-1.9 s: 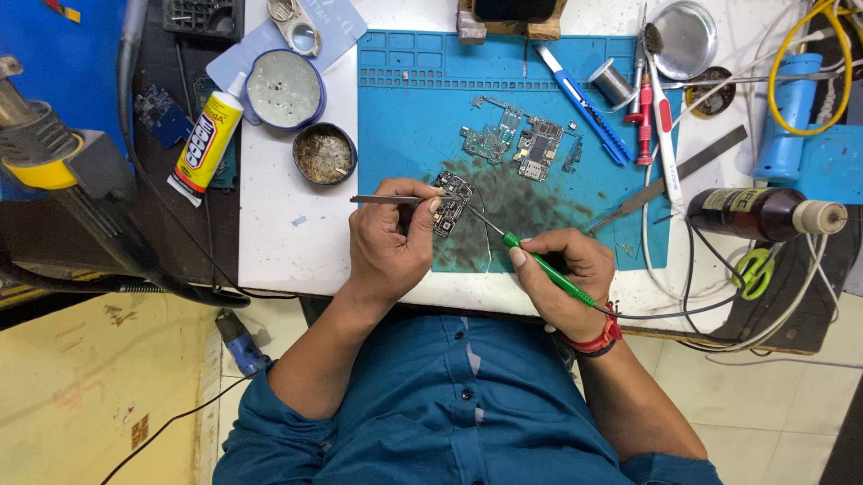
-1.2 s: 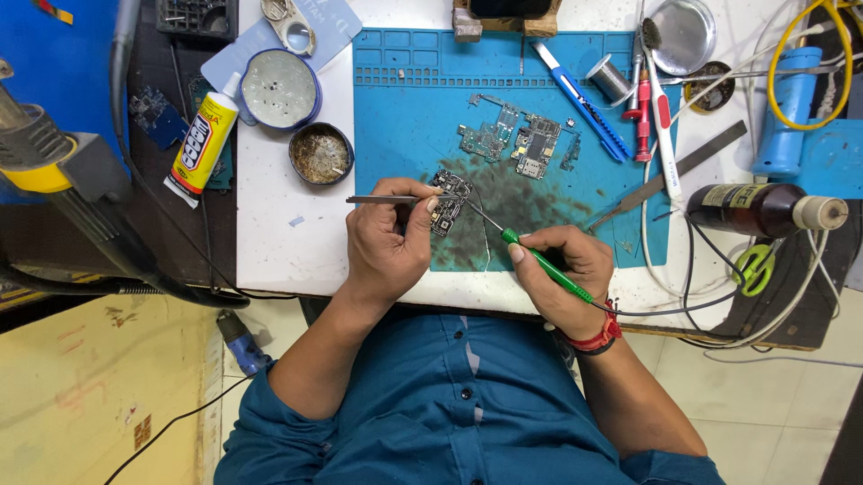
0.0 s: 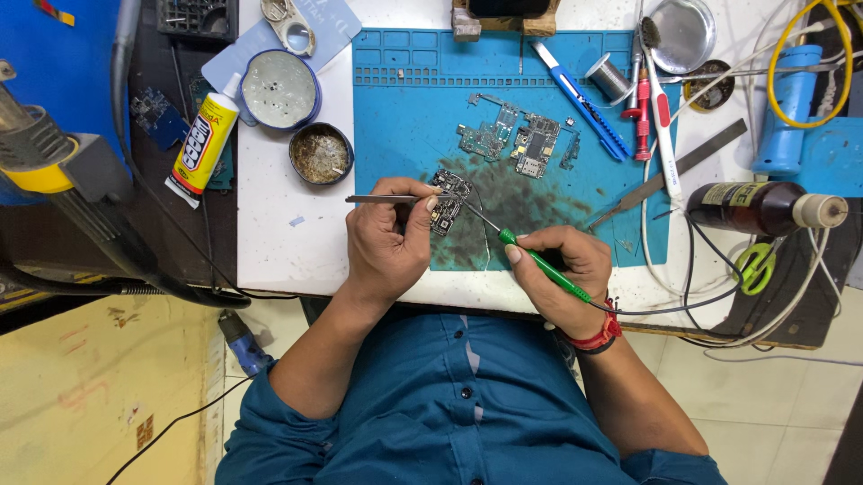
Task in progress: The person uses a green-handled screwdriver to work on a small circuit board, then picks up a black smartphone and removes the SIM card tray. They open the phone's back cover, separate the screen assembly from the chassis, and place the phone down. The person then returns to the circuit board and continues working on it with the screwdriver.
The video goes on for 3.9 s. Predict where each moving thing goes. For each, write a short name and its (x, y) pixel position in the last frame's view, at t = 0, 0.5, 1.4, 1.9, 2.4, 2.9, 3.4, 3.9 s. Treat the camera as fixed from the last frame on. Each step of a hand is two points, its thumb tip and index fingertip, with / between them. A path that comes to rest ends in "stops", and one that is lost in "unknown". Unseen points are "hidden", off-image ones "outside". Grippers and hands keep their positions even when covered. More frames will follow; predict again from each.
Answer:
green-handled soldering iron: (539, 263) (543, 268) (555, 332) (541, 340) (615, 369) outside outside outside
metal tweezers: (390, 199) (400, 198) (403, 176) (408, 123) (379, 94) stops
small black circuit board: (449, 201) (453, 202) (433, 221) (433, 221) (431, 203) (443, 195) (441, 190) (439, 181)
left hand: (431, 196)/(430, 190) (438, 199)/(434, 192) (432, 203)/(427, 199) (391, 172)/(380, 144) (414, 211)/(400, 184) (425, 222)/(419, 204) (423, 215)/(419, 199) (420, 207)/(415, 193)
right hand: (515, 250)/(522, 244) (524, 251)/(533, 247) (531, 250)/(536, 238) (519, 246)/(526, 235) (550, 286)/(557, 278) outside outside outside

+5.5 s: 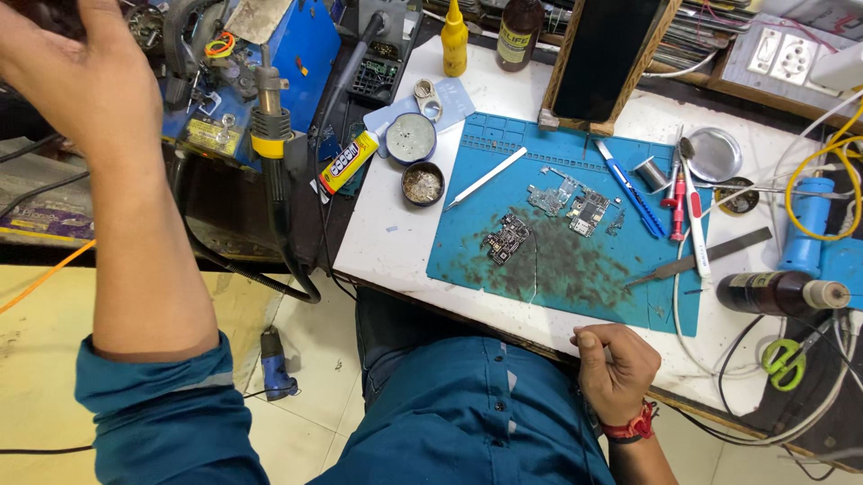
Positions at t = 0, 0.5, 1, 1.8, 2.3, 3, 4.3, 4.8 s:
black smartphone: hidden hidden (533, 264) (537, 261) (533, 277) (526, 276) (502, 282) (496, 284)
left hand: (96, 7)/outside (131, 165)/(129, 141) (487, 244)/(505, 230) (496, 270)/(498, 222) (493, 267)/(496, 248) (504, 285)/(489, 209) (439, 223)/(528, 261) (431, 224)/(518, 263)
right hand: (586, 328)/(583, 332) (581, 318)/(582, 327) (580, 276)/(571, 258) (564, 292)/(574, 262) (558, 302)/(565, 283) (548, 313)/(562, 299) (508, 342)/(519, 342) (507, 341)/(513, 344)

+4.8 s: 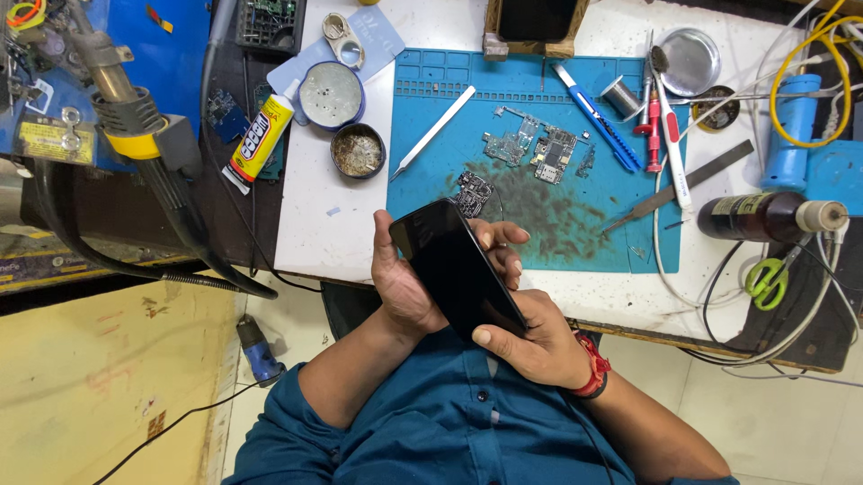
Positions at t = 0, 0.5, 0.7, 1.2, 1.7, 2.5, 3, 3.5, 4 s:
black smartphone: (457, 271) (453, 273) (450, 275) (446, 294) (447, 297) (435, 258) (477, 252) (512, 303) (503, 319)
left hand: (368, 211)/(478, 249) (365, 212)/(474, 248) (365, 213)/(466, 258) (374, 217)/(461, 284) (382, 218)/(465, 290) (355, 210)/(448, 229) (377, 212)/(460, 195) (517, 311)/(535, 246) (507, 341)/(535, 281)
right hand: (478, 332)/(486, 331) (476, 330)/(478, 326) (474, 331)/(476, 325) (461, 379)/(461, 302) (461, 382)/(464, 303) (537, 315)/(541, 279) (522, 291)/(512, 275) (534, 315)/(532, 286) (515, 331)/(564, 304)

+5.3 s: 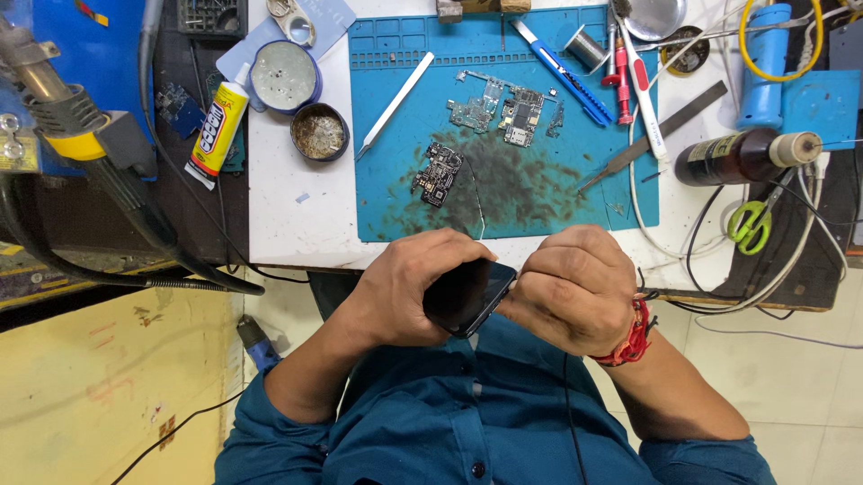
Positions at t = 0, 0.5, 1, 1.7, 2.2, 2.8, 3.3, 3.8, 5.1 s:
black smartphone: (468, 296) (470, 292) (475, 288) (468, 276) (455, 240) (399, 263) (373, 303) (334, 297) (346, 282)
left hand: (473, 317)/(488, 258) (476, 311)/(487, 256) (469, 301)/(484, 253) (459, 295)/(468, 241) (449, 258)/(439, 210) (430, 290)/(401, 221) (308, 309)/(416, 260) (238, 256)/(358, 238) (266, 229)/(361, 243)
right hand: (490, 303)/(521, 285) (490, 302)/(512, 295) (490, 314)/(498, 310) (490, 300)/(491, 299) (492, 269)/(481, 266) (492, 256)/(508, 217) (317, 59)/(342, 12) outside (451, 323)/(414, 308)

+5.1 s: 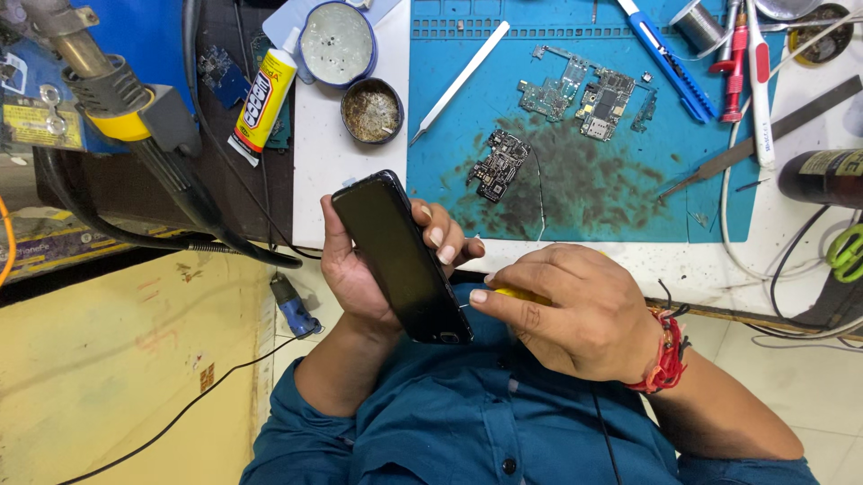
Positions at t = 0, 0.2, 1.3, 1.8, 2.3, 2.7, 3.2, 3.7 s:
black smartphone: (401, 259) (401, 259) (400, 254) (401, 248) (400, 242) (403, 237) (402, 237) (399, 246)
yellow needle-tip bottle: (526, 292) (527, 291) (564, 271) (588, 258) (583, 251) (581, 248) (591, 243) (587, 241)
left hand: (319, 196)/(420, 219) (318, 197)/(421, 218) (312, 201)/(425, 214) (310, 206)/(421, 193) (316, 195)/(428, 186) (320, 189)/(442, 198) (318, 191)/(442, 202) (311, 215)/(441, 199)
right hand: (511, 312)/(475, 294) (513, 311)/(478, 294) (517, 311)/(479, 290) (514, 297)/(476, 267) (510, 298)/(469, 267) (511, 293)/(467, 265) (492, 282)/(466, 261) (485, 281)/(470, 260)

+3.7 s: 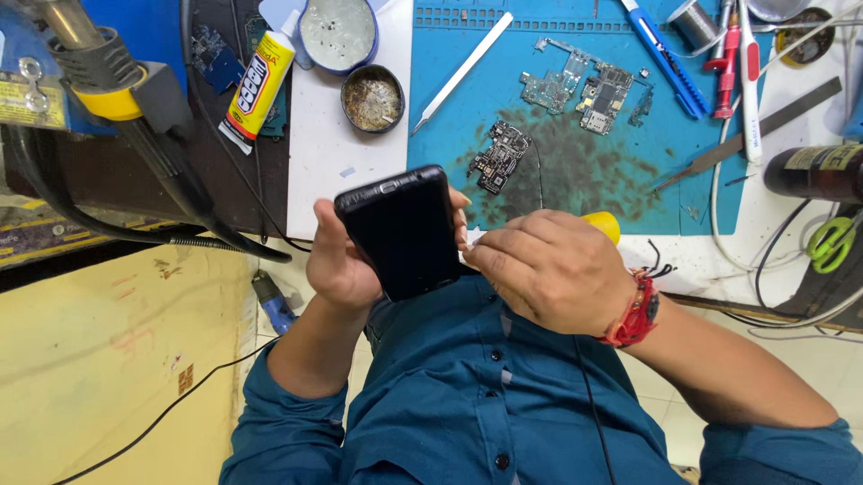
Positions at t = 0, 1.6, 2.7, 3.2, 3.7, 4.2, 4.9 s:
black smartphone: (399, 234) (464, 280) (515, 192) (520, 205) (517, 200) (513, 195) (499, 182)
SIM card tray: hidden hidden hidden hidden hidden (583, 155) (596, 141)
left hand: (309, 200)/(442, 187) (484, 282)/(498, 247) (458, 177)/(542, 194) (463, 186)/(541, 210) (461, 189)/(533, 208) (460, 196)/(529, 209) (451, 182)/(524, 187)

